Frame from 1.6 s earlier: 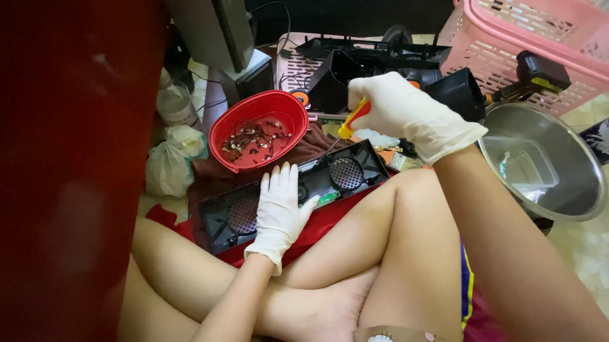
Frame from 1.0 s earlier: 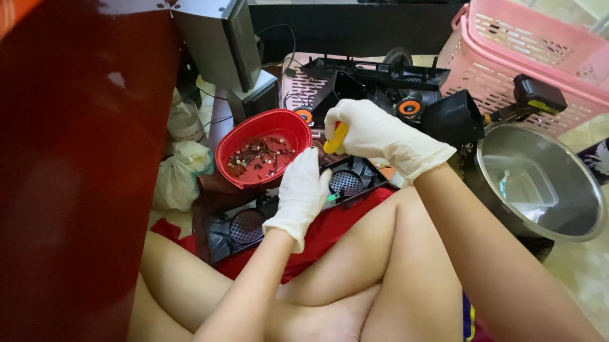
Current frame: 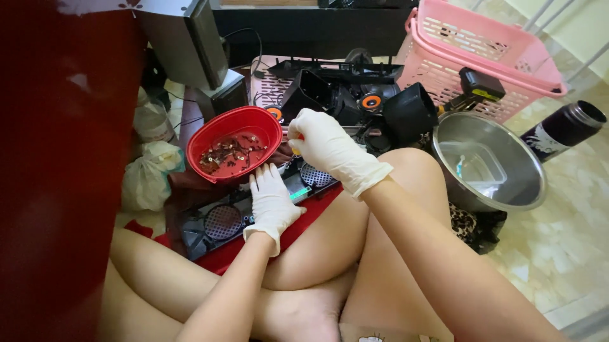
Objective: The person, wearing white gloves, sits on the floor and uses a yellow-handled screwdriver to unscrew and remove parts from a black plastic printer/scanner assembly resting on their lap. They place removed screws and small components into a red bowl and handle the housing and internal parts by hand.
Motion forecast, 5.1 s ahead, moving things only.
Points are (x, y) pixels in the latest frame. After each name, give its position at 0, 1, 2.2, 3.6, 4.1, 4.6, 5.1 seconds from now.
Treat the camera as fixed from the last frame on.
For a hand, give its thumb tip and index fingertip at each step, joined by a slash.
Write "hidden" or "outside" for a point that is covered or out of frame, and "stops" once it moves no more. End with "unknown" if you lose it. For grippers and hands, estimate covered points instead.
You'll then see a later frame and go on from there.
yellow and red screwdriver: (296, 151) (310, 166) (320, 166) (313, 175) (311, 177) (303, 174) (306, 165)
black plastic panel with two round grilles: (268, 200) (272, 218) (271, 218) (256, 220) stops
left hand: (305, 214)/(271, 165) (293, 231)/(285, 185) (300, 241)/(284, 186) (319, 180)/(320, 167) (319, 181)/(318, 174) (311, 174)/(306, 169) (319, 174)/(310, 144)
right hand: (294, 146)/(294, 143) (302, 153)/(305, 151) (317, 158)/(324, 154) (315, 182)/(308, 168) (307, 164)/(318, 156) (298, 163)/(313, 151) (307, 169)/(308, 141)

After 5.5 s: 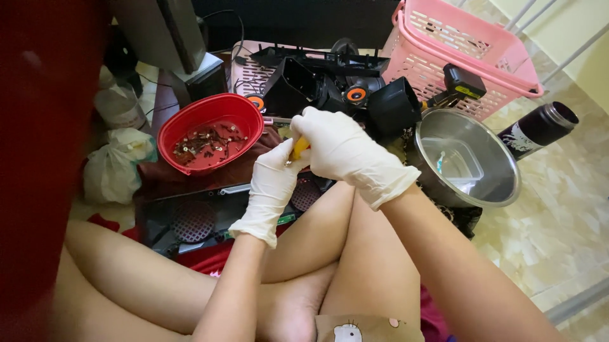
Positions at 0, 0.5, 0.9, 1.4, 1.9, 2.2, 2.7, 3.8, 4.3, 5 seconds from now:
yellow and red screwdriver: (296, 154) (300, 157) (299, 157) (303, 160) (304, 163) (311, 165) (305, 167) (340, 175) (354, 179) (350, 183)
black plastic panel with two round grilles: (248, 209) (248, 209) (248, 209) (248, 209) (248, 209) (248, 209) (248, 209) (263, 197) (267, 194) (266, 185)
left hand: (305, 158)/(300, 135) (311, 165)/(302, 146) (316, 163)/(304, 151) (313, 161)/(312, 148) (309, 157)/(304, 155) (318, 170)/(312, 144) (313, 167)/(304, 159) (286, 191)/(254, 164) (298, 173)/(292, 156) (288, 155)/(282, 153)
right hand: (302, 155)/(302, 135) (285, 128)/(326, 139) (294, 146)/(301, 134) (303, 164)/(307, 151) (301, 152)/(324, 159) (317, 174)/(312, 155) (291, 177)/(309, 163) (340, 172)/(346, 160) (362, 177)/(368, 167) (360, 181)/(364, 171)

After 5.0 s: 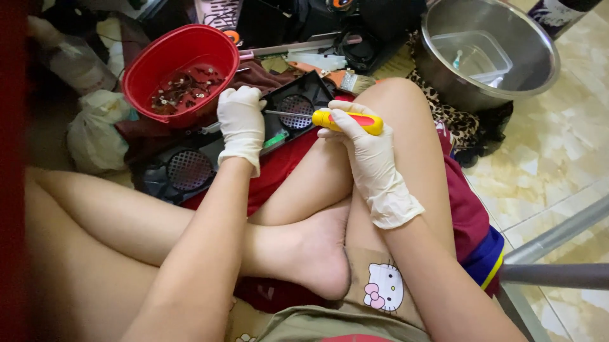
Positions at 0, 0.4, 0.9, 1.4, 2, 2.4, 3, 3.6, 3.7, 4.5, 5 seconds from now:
yellow and red screwdriver: (324, 118) (317, 118) (317, 115) (318, 117) (321, 115) (316, 115) (290, 125) (269, 138) (271, 132) (277, 127) (269, 125)
black plastic panel with two round grilles: (243, 140) (239, 143) (235, 146) (239, 146) (235, 145) (236, 144) (234, 146) stops
right hand: (332, 112)/(339, 101) (329, 112)/(338, 104) (332, 108)/(340, 100) (331, 109)/(340, 103) (342, 102)/(341, 96) (332, 102)/(334, 94) (289, 137)/(313, 118) (262, 166)/(262, 126) (261, 157)/(273, 117) (266, 131)/(280, 116) (272, 146)/(276, 110)

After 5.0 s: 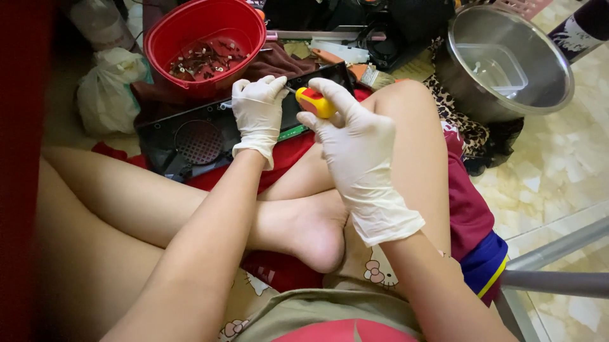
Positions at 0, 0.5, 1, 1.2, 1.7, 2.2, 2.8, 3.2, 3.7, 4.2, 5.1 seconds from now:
yellow and red screwdriver: (304, 97) (303, 96) (298, 101) (299, 102) (309, 96) (298, 108) (306, 96) (337, 101) (353, 106) stops
left hand: (283, 89)/(283, 78) (283, 90)/(284, 78) (282, 91)/(283, 79) (283, 90)/(284, 79) (284, 91)/(283, 78) (288, 91)/(285, 81) (291, 92)/(287, 79) (279, 90)/(275, 66) (284, 86)/(285, 72) (283, 87)/(281, 76) (282, 83)/(280, 78)
right hand: (303, 120)/(313, 83) (308, 114)/(324, 92) (297, 122)/(308, 88) (301, 127)/(294, 95) (320, 112)/(335, 86) (280, 141)/(294, 107) (295, 110)/(313, 79) (344, 119)/(347, 92) (374, 120)/(376, 94) stops

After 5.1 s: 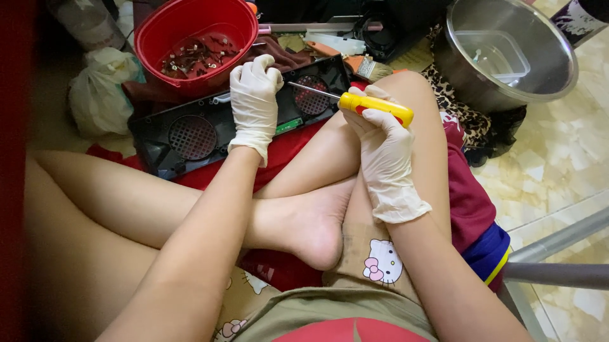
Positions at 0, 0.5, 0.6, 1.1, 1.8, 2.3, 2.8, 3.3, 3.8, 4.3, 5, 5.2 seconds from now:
yellow and red screwdriver: (348, 102) (348, 101) (348, 101) (349, 101) (347, 108) (290, 187) (279, 188) stops
black plastic panel with two round grilles: (249, 116) (249, 117) (249, 116) (249, 114) (248, 113) (247, 116) (243, 114) (238, 87) (228, 90) stops
left hand: (277, 79)/(275, 74) (279, 79)/(277, 67) (278, 77)/(276, 68) (277, 75)/(275, 72) (282, 88)/(271, 58) (257, 101)/(245, 84) (249, 94)/(239, 85) (252, 71)/(249, 60) (235, 65)/(244, 70) (237, 62)/(245, 71) (228, 64)/(240, 69) (225, 68)/(240, 71)
right hand: (369, 116)/(369, 88) (369, 117)/(369, 91) (370, 117)/(368, 91) (370, 116)/(369, 89) (365, 120)/(364, 93) (307, 205)/(282, 182) (300, 103)/(291, 104) (302, 74)/(289, 69) (291, 93)/(279, 84) (279, 83)/(276, 82) (282, 91)/(279, 85) (283, 95)/(285, 96)

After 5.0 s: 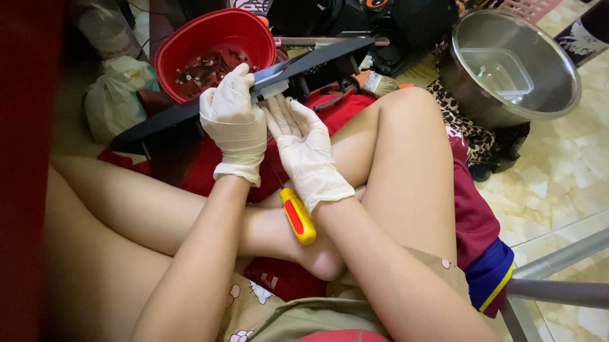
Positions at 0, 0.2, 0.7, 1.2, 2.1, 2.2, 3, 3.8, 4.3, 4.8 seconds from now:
yellow and red screwdriver: (288, 198) (288, 198) (288, 198) (288, 198) (390, 103) (396, 106) (372, 109) (320, 140) (330, 137) (319, 149)
black plastic panel with two round grilles: (245, 97) (241, 98) (243, 113) (243, 126) (247, 130) (248, 129) (271, 125) (278, 129) (273, 134) (268, 112)
left hand: (242, 74)/(254, 80) (239, 78)/(254, 81) (250, 97)/(257, 82) (252, 100)/(270, 98) (261, 105)/(272, 90) (266, 103)/(273, 86) (265, 118)/(258, 95) (265, 183)/(227, 120) (254, 149)/(241, 121) (226, 115)/(233, 113)
right hand: (294, 100)/(291, 94) (295, 105)/(297, 105) (258, 41)/(259, 17) (280, 212)/(298, 174) (411, 124)/(392, 97) (412, 119)/(400, 93) (360, 132)/(379, 102) (329, 151)/(321, 138) (327, 154)/(317, 137) (332, 153)/(314, 151)

